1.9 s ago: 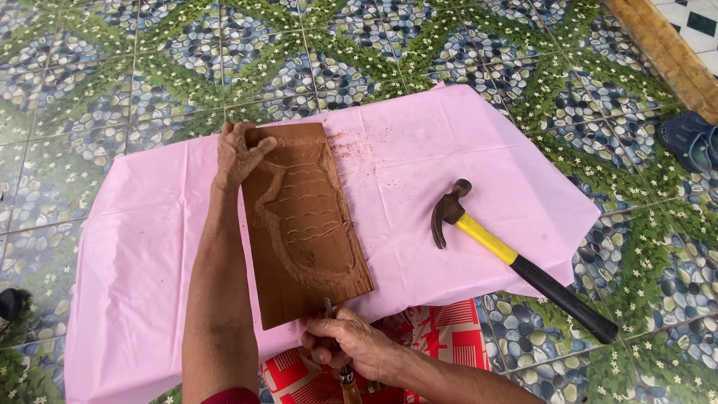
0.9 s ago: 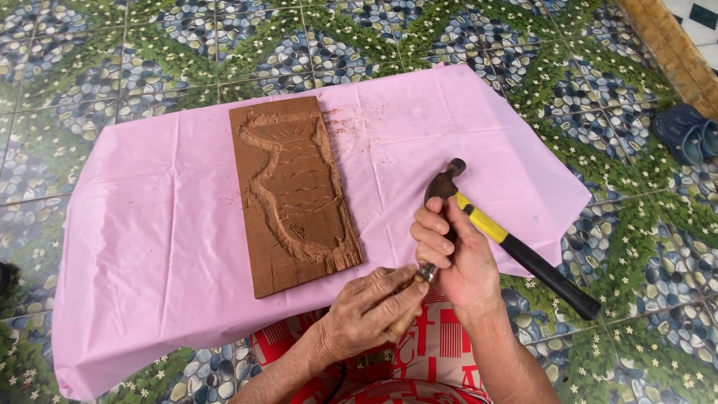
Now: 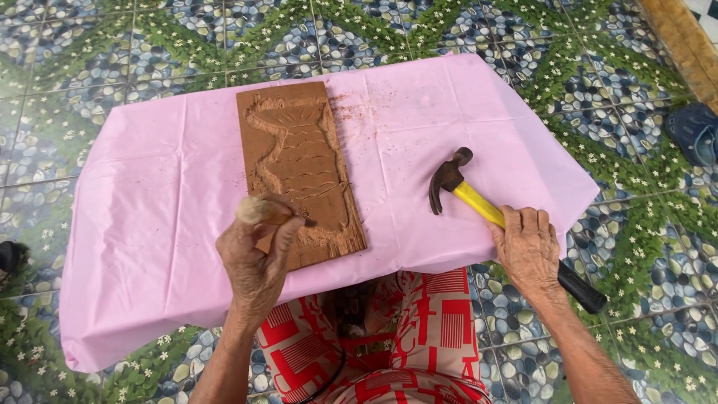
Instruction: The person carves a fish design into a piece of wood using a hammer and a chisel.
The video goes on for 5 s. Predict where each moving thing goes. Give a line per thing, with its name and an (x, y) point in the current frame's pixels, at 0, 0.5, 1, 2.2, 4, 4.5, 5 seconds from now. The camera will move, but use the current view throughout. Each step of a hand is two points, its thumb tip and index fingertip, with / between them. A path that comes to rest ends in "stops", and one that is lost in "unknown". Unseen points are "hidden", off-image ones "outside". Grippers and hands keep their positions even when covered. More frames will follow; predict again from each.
claw hammer with yellow and black handle: (498, 218) (516, 215) (493, 247) (470, 295) (464, 326) (441, 321) (458, 320)
chisel with wooden handle: (273, 213) (287, 215) (298, 214) (361, 240) (351, 247) (346, 247) (341, 241)
left hand: (301, 215)/(290, 214) (311, 222)/(291, 218) (316, 219)/(287, 186) (402, 233)/(384, 233) (384, 231)/(369, 246) (376, 229)/(363, 245) (370, 223)/(358, 239)
right hand: (488, 225)/(506, 209) (523, 228)/(524, 219) (496, 266)/(473, 260) (470, 302)/(457, 283) (476, 307)/(449, 303) (440, 293)/(442, 315) (454, 299)/(450, 315)

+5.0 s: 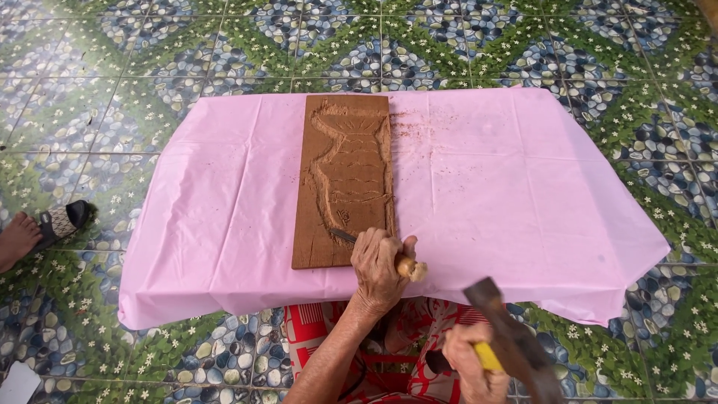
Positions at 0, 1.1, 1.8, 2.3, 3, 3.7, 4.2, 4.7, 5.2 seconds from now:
claw hammer with yellow and black handle: (488, 356) (428, 171) (389, 64) (365, 41) (405, 57) (407, 56) (397, 55) (402, 43) (355, 16)
chisel with wooden handle: (381, 252) (301, 158) (309, 156) stops
left hand: (413, 240)/(397, 253) (271, 111)/(304, 120) (306, 125)/(303, 128) (311, 126)/(308, 137) (315, 125)/(311, 135) (314, 125)/(313, 129) (314, 126)/(312, 133) (315, 127)/(316, 130) (318, 128)/(319, 132)
right hand: (483, 334)/(476, 350) (401, 129)/(396, 149) (337, 22)/(347, 54) (323, 15)/(342, 61) (319, 35)/(343, 74) (320, 38)/(340, 65) (312, 29)/(338, 58) (324, 16)/(343, 41) (326, 7)/(343, 38)

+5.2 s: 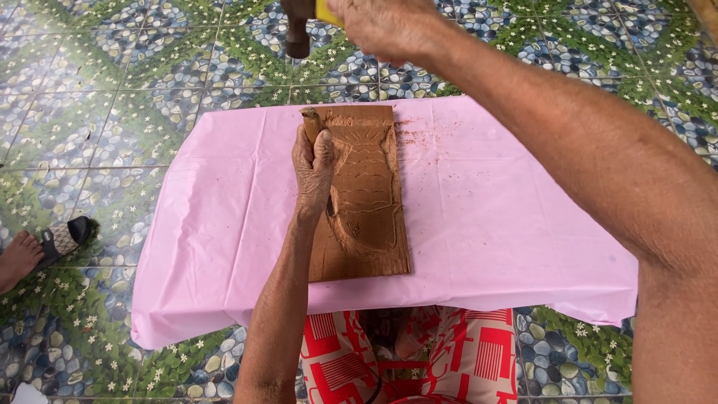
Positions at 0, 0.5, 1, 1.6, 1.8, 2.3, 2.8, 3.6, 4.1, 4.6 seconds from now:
claw hammer with yellow and black handle: (365, 20) (423, 71) (423, 63) (346, 12) (421, 64) (410, 53) (403, 41) (418, 72) (329, 12) (341, 17)
right hand: (336, 13)/(352, 43) (336, 54)/(351, 59) (333, 41)/(354, 69) outside/(342, 28) (334, 46)/(350, 74) (314, 37)/(338, 75) (311, 18)/(327, 49) (328, 44)/(351, 72) (333, 20)/(341, 49) (321, 48)/(338, 78)

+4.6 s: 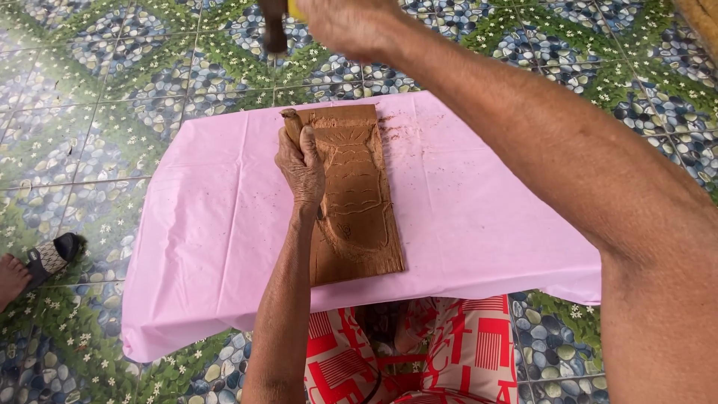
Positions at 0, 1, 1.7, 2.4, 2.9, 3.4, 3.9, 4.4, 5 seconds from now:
claw hammer with yellow and black handle: (314, 11) (384, 64) (283, 31) (396, 73) (403, 68) (408, 71) (409, 76) (405, 77) (319, 23)
left hand: (308, 127)/(307, 136) (308, 134)/(308, 143) (311, 138)/(308, 150) (311, 134)/(306, 154) (312, 139)/(309, 151) (311, 143)/(308, 157) (317, 143)/(315, 150) (317, 144)/(311, 155) (309, 148)/(305, 158)
right hand: (297, 44)/(317, 73) (290, 59)/(308, 79) (306, 26)/(310, 52) (313, 56)/(330, 80) (318, 52)/(339, 83) (320, 57)/(337, 85) (330, 68)/(338, 84) (339, 50)/(332, 69) (328, 25)/(329, 39)

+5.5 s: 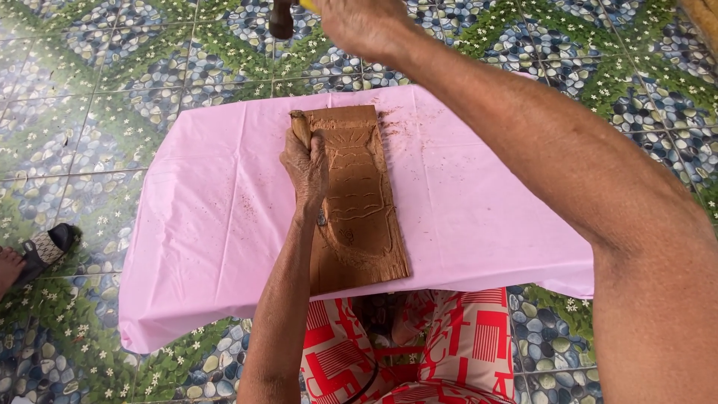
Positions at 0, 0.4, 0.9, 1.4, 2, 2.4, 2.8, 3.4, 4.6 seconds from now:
claw hammer with yellow and black handle: (320, 8) (380, 72) (446, 191) (485, 250) (485, 277) (474, 250) (469, 259) (437, 297) (492, 285)
chisel with wooden handle: (309, 165) (311, 168) (298, 169) (304, 167) (322, 180) (332, 198) (324, 204) (342, 241) (311, 241)
left hand: (310, 137)/(307, 149) (313, 141)/(310, 149) (284, 127)/(292, 139) (295, 127)/(294, 133) (327, 165)/(332, 153) (354, 193)/(348, 189) (346, 197)/(335, 202) (367, 214)/(353, 230) (325, 213)/(320, 234)
right hand: outside/(328, 30) (331, 56)/(345, 75) (412, 155)/(421, 185) (465, 210)/(452, 234) (470, 254)/(456, 253) (454, 254)/(455, 219) (446, 264)/(453, 222) (418, 313)/(417, 264) (484, 260)/(471, 256)

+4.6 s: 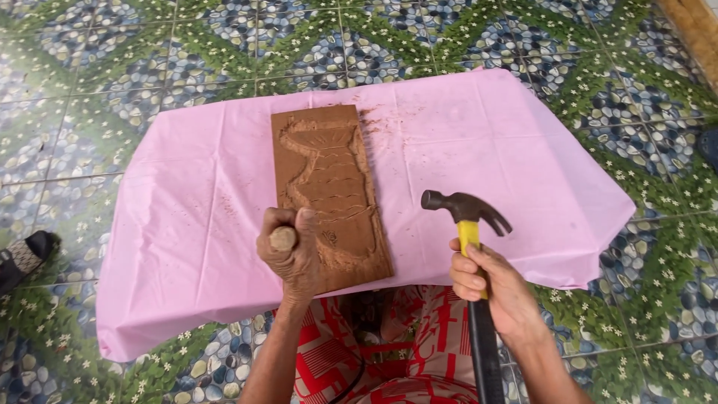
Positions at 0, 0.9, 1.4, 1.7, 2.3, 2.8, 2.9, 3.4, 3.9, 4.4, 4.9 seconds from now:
claw hammer with yellow and black handle: (475, 275) (466, 279) (465, 285) (472, 310) (444, 363) (441, 364) (437, 361) (434, 366) (437, 366) (453, 341) (443, 311)
chisel with wooden handle: (292, 237) (263, 230) (300, 253) (347, 274) (354, 277) (347, 275) (348, 275) (347, 276) (341, 271) (300, 269) (259, 254)
left hand: (305, 209)/(301, 230) (262, 226)/(265, 219) (322, 249)/(314, 248) (382, 274)/(372, 281) (385, 264)/(372, 287) (379, 262)/(367, 284) (379, 261)/(367, 283) (379, 264)/(365, 285) (373, 258)/(358, 282) (322, 259)/(315, 273) (258, 256)/(263, 246)
right hand: (466, 250)/(454, 247) (470, 279)/(443, 262) (455, 290)/(443, 283) (455, 325)/(450, 332) (419, 362)/(426, 364) (417, 372)/(412, 353) (419, 363)/(415, 357) (402, 362)/(403, 355) (405, 362)/(420, 367) (420, 351)/(433, 354) (430, 326)/(422, 315)

